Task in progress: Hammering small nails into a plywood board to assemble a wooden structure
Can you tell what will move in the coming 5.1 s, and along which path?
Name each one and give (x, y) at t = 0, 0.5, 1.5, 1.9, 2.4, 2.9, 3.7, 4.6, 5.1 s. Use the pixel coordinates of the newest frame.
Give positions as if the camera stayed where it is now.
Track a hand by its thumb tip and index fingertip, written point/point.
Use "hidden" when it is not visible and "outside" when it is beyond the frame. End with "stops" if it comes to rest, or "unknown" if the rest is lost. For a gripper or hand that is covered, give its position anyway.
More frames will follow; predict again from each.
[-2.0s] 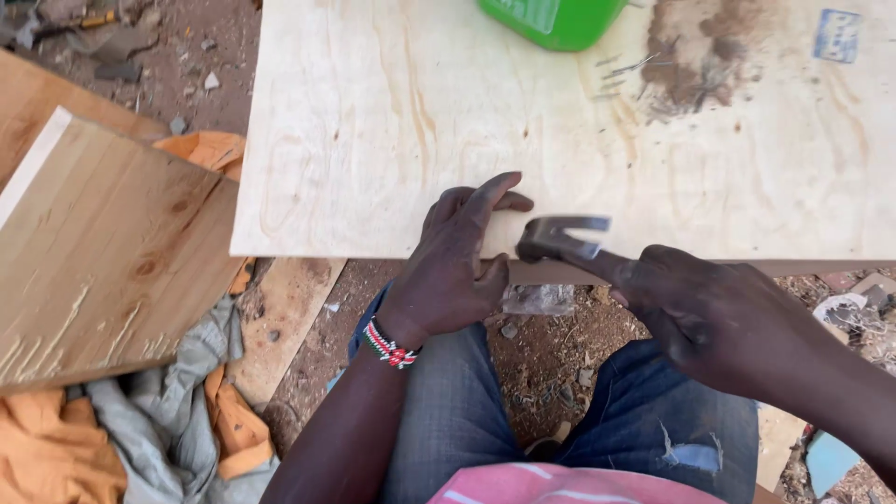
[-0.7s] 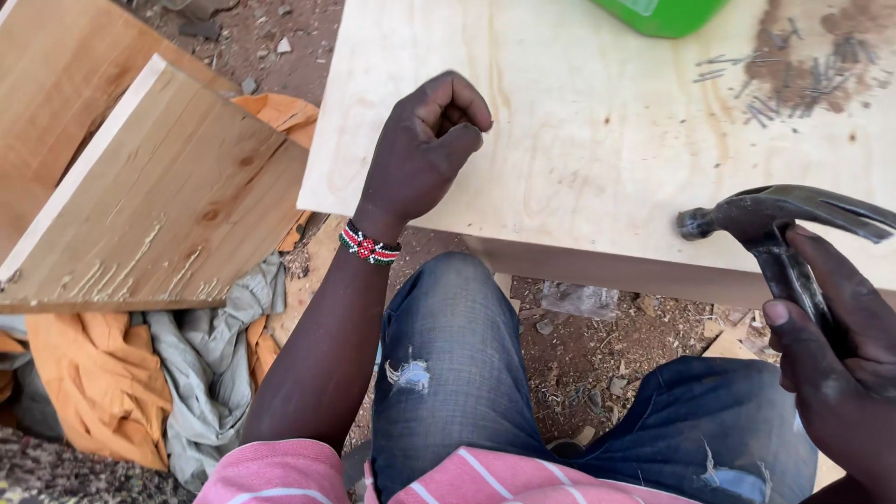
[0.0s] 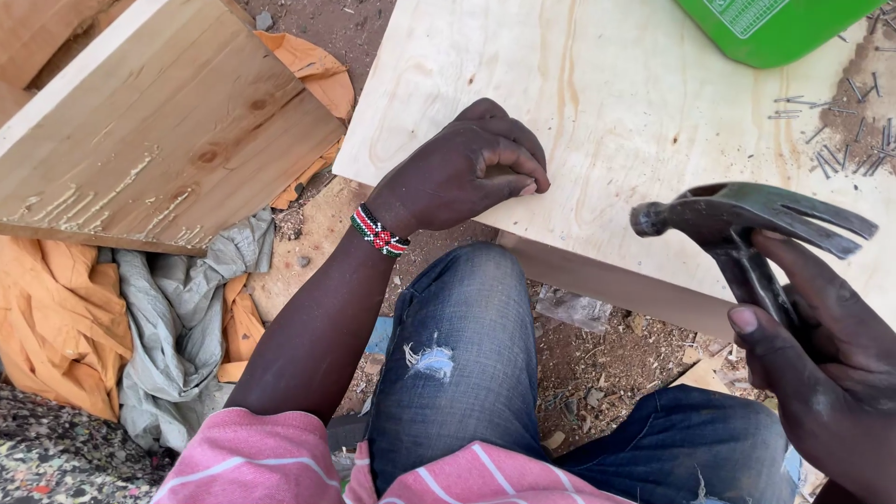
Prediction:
steel claw hammer: (749, 273) (711, 194) (621, 176) (596, 175) (619, 161) (589, 180) (772, 293) (820, 323) (797, 335)
cut-open green plastic thinner container: (773, 25) (773, 25) (773, 25) (773, 25) (773, 25) (773, 25) (773, 25) (773, 25) outside
left hand: (537, 185)/(544, 190) (537, 173)/(539, 180) (531, 178)/(537, 183) (496, 160)/(544, 113) (487, 156)/(545, 118) (487, 157)/(550, 118) (666, 138)/(676, 106) outside outside
right hand: (747, 312)/(753, 238) (698, 239)/(714, 144) (645, 221)/(621, 144) (642, 215)/(621, 149) (652, 229)/(622, 211) (638, 217)/(615, 145) (793, 348)/(774, 269) (813, 380)/(824, 293) (784, 379)/(785, 324)

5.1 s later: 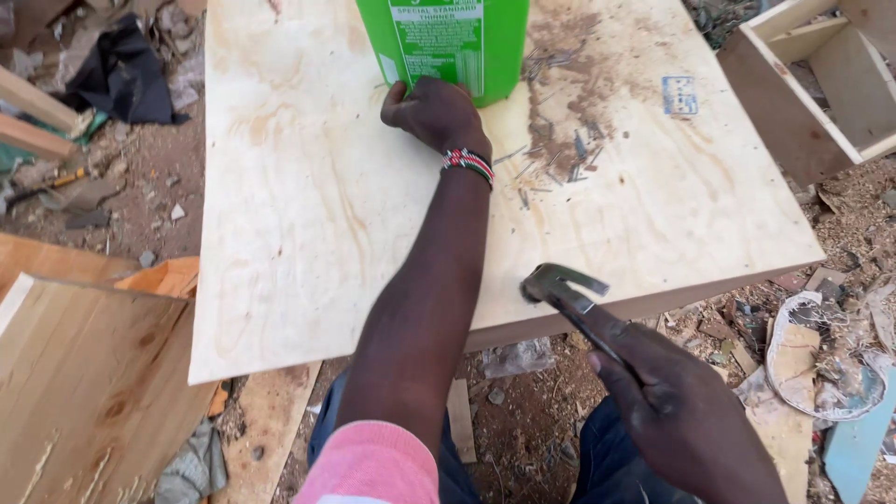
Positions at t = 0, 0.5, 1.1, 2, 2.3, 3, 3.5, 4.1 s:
steel claw hammer: (588, 322) (574, 307) (579, 315) (510, 292) (392, 191) (369, 173) (379, 150) (350, 175)
small steel nail: hidden hidden (321, 170) (343, 209) (345, 208) (355, 209) (349, 210) hidden
left hand: (420, 92)/(400, 82) outside (323, 178)/(324, 163) (339, 206)/(348, 207) (343, 205)/(347, 208) (354, 208)/(356, 207) (333, 209)/(351, 200) (311, 210)/(347, 189)
right hand: (597, 362)/(579, 317) (592, 359)/(570, 299) (586, 357)/(569, 295) (515, 318)/(509, 254) (395, 223)/(387, 162) (384, 203)/(352, 159) (382, 184)/(359, 138) (372, 209)/(341, 167)

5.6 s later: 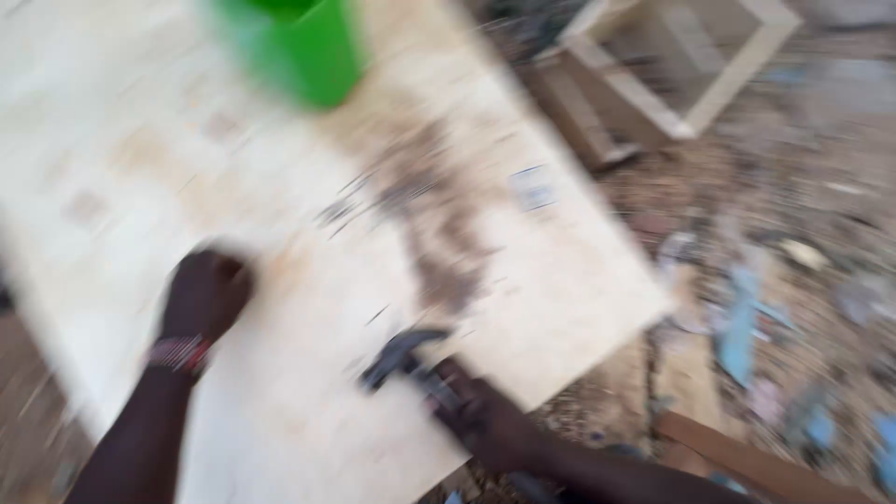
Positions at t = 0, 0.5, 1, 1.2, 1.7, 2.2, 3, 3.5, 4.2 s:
steel claw hammer: (427, 381) (379, 367) (366, 406) (379, 404) (396, 425) (372, 436) (227, 451) (146, 436) (149, 431)
small steel nail: hidden hidden hidden hidden hidden hidden (103, 386) (116, 385) (121, 389)
right hand: (435, 406)/(433, 384) (429, 418)/(428, 407) (389, 432)/(394, 415) (385, 435)/(385, 422) (393, 441)/(403, 437) (359, 452)/(363, 448) (210, 474)/outside (137, 443)/(132, 502) (134, 443)/outside

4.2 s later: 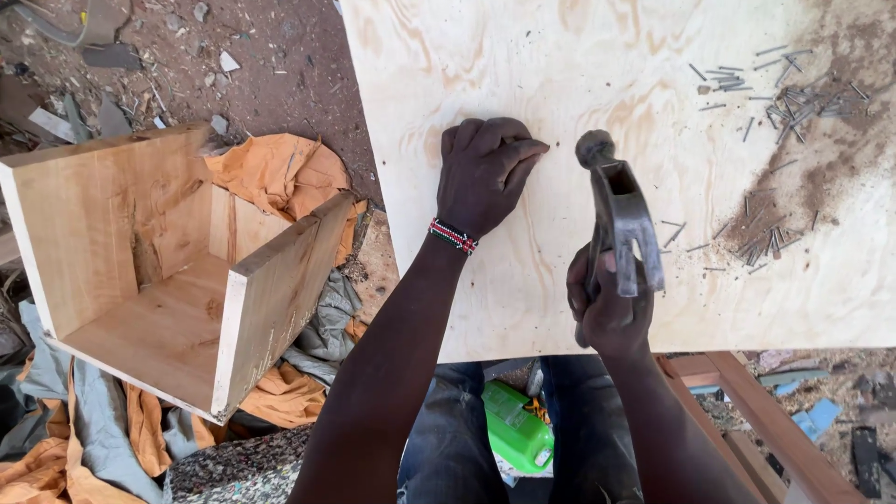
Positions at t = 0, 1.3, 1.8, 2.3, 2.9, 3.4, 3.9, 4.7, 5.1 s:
steel claw hammer: (606, 238) (612, 279) (613, 291) (596, 278) (555, 220) (594, 239) (580, 218) (571, 273) (556, 229)
small steel nail: (549, 147) (548, 151) (553, 147) (526, 148) (519, 140) (528, 143) (531, 151) hidden hidden
left hand: (538, 151)/(541, 145) (542, 152)/(539, 147) (547, 152)/(553, 148) (521, 148)/(515, 134) (511, 139)/(500, 120) (525, 147)/(513, 128) (527, 150)/(520, 131) (504, 160)/(514, 119) (502, 157)/(514, 110)
right hand: (603, 248)/(568, 282) (627, 287)/(578, 317) (628, 298)/(580, 325) (607, 281)/(565, 314) (558, 220)/(540, 264) (608, 239)/(564, 279) (577, 234)/(549, 275) (569, 257)/(574, 286) (570, 231)/(583, 264)

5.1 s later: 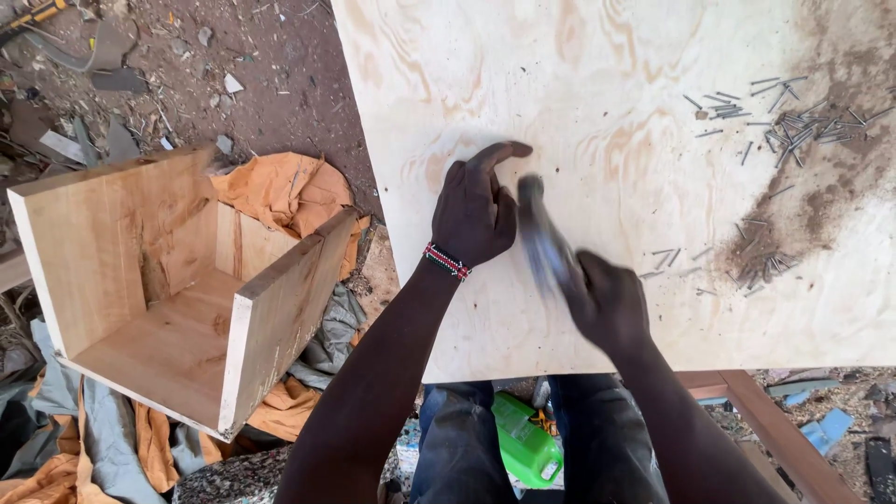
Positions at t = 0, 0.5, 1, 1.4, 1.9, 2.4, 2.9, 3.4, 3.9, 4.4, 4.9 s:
steel claw hammer: (556, 259) (559, 245) (650, 415) (675, 485) (634, 479) (573, 404) (575, 327) (591, 133) (557, 120) (560, 110) (616, 107)
small steel nail: hidden hidden hidden hidden (539, 245) (541, 140) (533, 39) (530, 38) (524, 35) (525, 32) (509, 53)
left hand: (502, 189)/(513, 145) (510, 178)/(516, 136) (598, 276)/(594, 258) (626, 297)/(618, 295) (550, 239)/(553, 227) (524, 139)/(534, 130) (520, 46)/(535, 38) (523, 41)/(531, 33) (518, 42)/(524, 32) (517, 41)/(521, 33) (509, 44)/(519, 12)
right hand: (569, 261)/(583, 294) (570, 250)/(568, 283) (656, 414)/(614, 468) (691, 475)/outside (648, 464)/outside (585, 402)/(544, 443) (594, 323)/(544, 358) (612, 140)/(548, 202) (574, 111)/(543, 189) (573, 102)/(538, 182) (596, 130)/(550, 186)

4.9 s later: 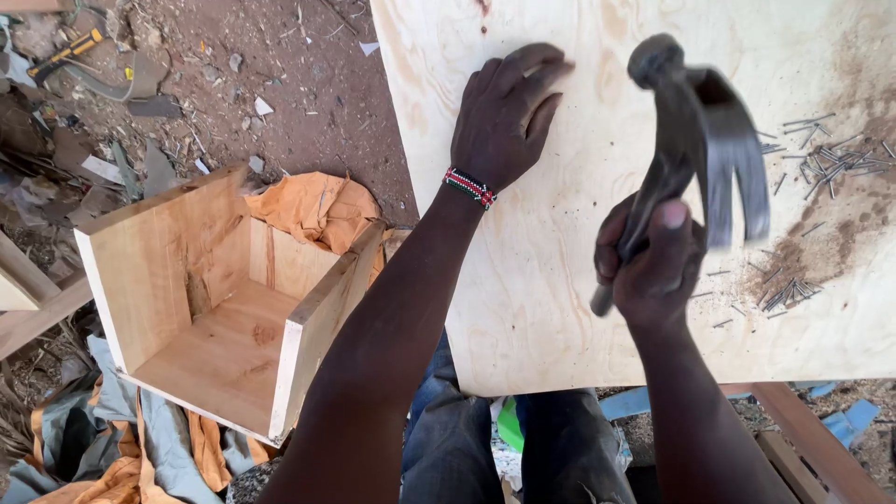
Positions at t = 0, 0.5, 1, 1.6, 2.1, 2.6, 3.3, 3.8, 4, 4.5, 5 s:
steel claw hammer: (665, 175) (652, 194) (637, 252) (655, 259) (643, 75) (620, 27) (630, 192) (662, 219) (672, 229) (580, 307) (573, 298)
small steel nail: (559, 109) (559, 109) hidden hidden hidden hidden hidden (569, 101) (582, 93) (569, 66) (583, 84)
left hand: (554, 96)/(565, 70) (541, 104)/(548, 22) (558, 101)/(578, 23) (557, 89)/(602, 10) (526, 97)/outside (531, 104)/outside (555, 98)/(559, 50) (559, 105)/(565, 98) (567, 95)/(576, 89) (562, 73)/(579, 67) (569, 85)/(583, 81)
right hand: (647, 198)/(600, 239) (664, 217)/(599, 254) (633, 240)/(639, 187) (622, 238)/(613, 241) outside/(640, 76) outside/(616, 3) (568, 138)/(586, 165) (604, 193)/(597, 183) (611, 211)/(604, 191) (569, 317)/(563, 312) (568, 315)/(559, 325)

